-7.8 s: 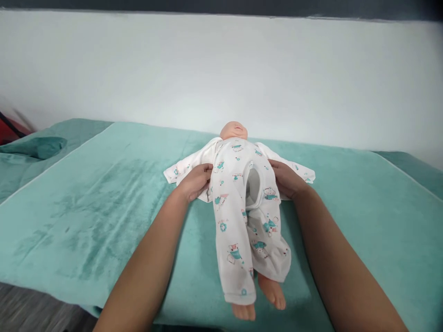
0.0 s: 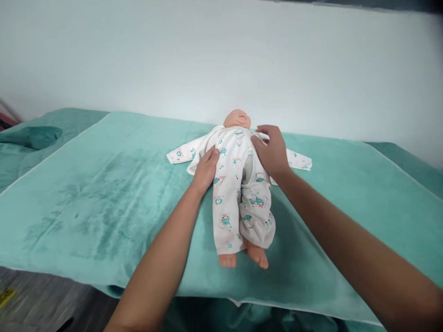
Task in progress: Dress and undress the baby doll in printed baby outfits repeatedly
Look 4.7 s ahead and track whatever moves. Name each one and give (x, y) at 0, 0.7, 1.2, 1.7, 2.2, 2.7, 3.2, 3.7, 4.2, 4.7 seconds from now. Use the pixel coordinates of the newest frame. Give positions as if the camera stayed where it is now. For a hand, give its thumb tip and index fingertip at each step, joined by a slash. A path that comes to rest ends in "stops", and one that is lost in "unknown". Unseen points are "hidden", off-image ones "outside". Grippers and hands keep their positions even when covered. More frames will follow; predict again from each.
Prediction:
white printed baby pants: (241, 187) (242, 192) (245, 198) (244, 201) (242, 197) (244, 199) (244, 200) (243, 191) stops
right hand: (254, 140)/(256, 135) (266, 252)/(264, 243) (293, 277)/(287, 271) (280, 274)/(278, 271) (246, 257)/(237, 251) (255, 276)/(257, 257) (279, 283)/(275, 284) (259, 187)/(257, 185) (272, 192)/(269, 195) (263, 200)/(256, 194)

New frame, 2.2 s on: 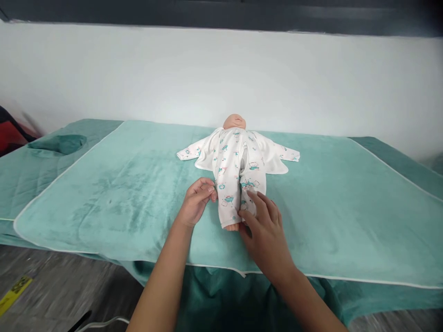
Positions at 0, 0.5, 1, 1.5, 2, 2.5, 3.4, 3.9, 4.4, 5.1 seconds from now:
white printed baby pants: (240, 176) (241, 176) (241, 178) (242, 179) (242, 179) (243, 180) (245, 180) (246, 180) (243, 189) (243, 189)
white printed baby shirt: (211, 148) (211, 148) (211, 148) (211, 148) (211, 148) (211, 148) (211, 148) (211, 148) (215, 155) (241, 156)
left hand: (215, 188)/(213, 187) (210, 184)/(210, 186) (218, 177)/(221, 172) (220, 171)/(220, 163) (220, 168)/(221, 162) (228, 176)/(229, 165) unknown
right hand: (245, 221)/(238, 216) (252, 231)/(253, 216) (269, 234)/(266, 233) (255, 175)/(254, 174) (265, 176)/(263, 179) (258, 184)/(253, 180) unknown

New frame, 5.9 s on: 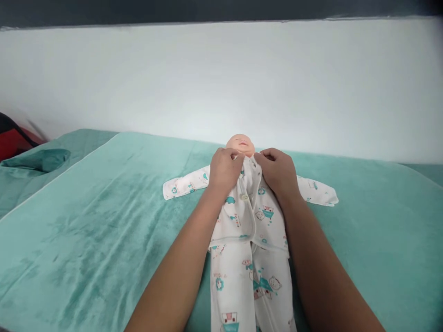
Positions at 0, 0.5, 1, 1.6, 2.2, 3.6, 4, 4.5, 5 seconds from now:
left hand: (239, 156)/(241, 163) (237, 157)/(238, 160) (245, 155)/(247, 156) (246, 156)/(244, 158) (245, 157)/(243, 158) (242, 162)/(239, 151) (242, 163)/(241, 154) (243, 163)/(247, 158) (239, 166)/(241, 167)
right hand: (257, 156)/(257, 161) (254, 158)/(256, 160) (251, 159)/(251, 159) (250, 160)/(248, 160) (247, 163)/(243, 165) (246, 165)/(246, 160) (246, 166)/(246, 161) (247, 165)/(245, 160) (249, 166)/(257, 175)

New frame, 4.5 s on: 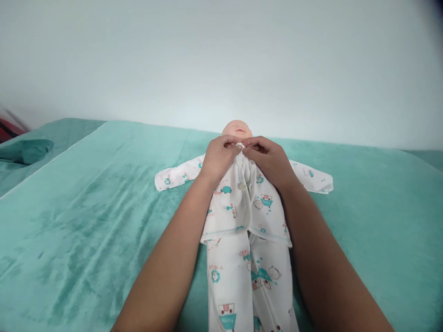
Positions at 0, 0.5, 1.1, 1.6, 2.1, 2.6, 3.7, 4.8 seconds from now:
white printed baby shirt: (244, 193) (243, 195) (241, 197) (243, 197) (243, 199) (244, 196) (245, 197) (245, 202)
left hand: (241, 150)/(245, 145) (236, 153)/(238, 154) (244, 162)/(244, 167) (245, 165)/(245, 166) (245, 172)/(243, 162) (245, 166)/(239, 164) (241, 190)/(243, 192) (253, 196)/(248, 202)
right hand: (245, 152)/(242, 147) (246, 153)/(256, 163) (252, 167)/(250, 167) (245, 172)/(247, 169) (236, 183)/(244, 170) (252, 174)/(252, 166) (243, 200)/(262, 207) (249, 191)/(265, 201)

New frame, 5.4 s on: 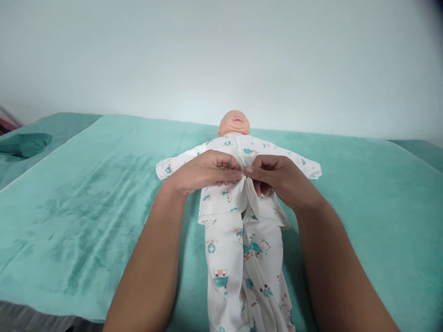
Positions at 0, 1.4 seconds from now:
left hand: (249, 176)/(241, 181) (239, 180)/(235, 185)
right hand: (243, 170)/(257, 182) (242, 185)/(248, 176)

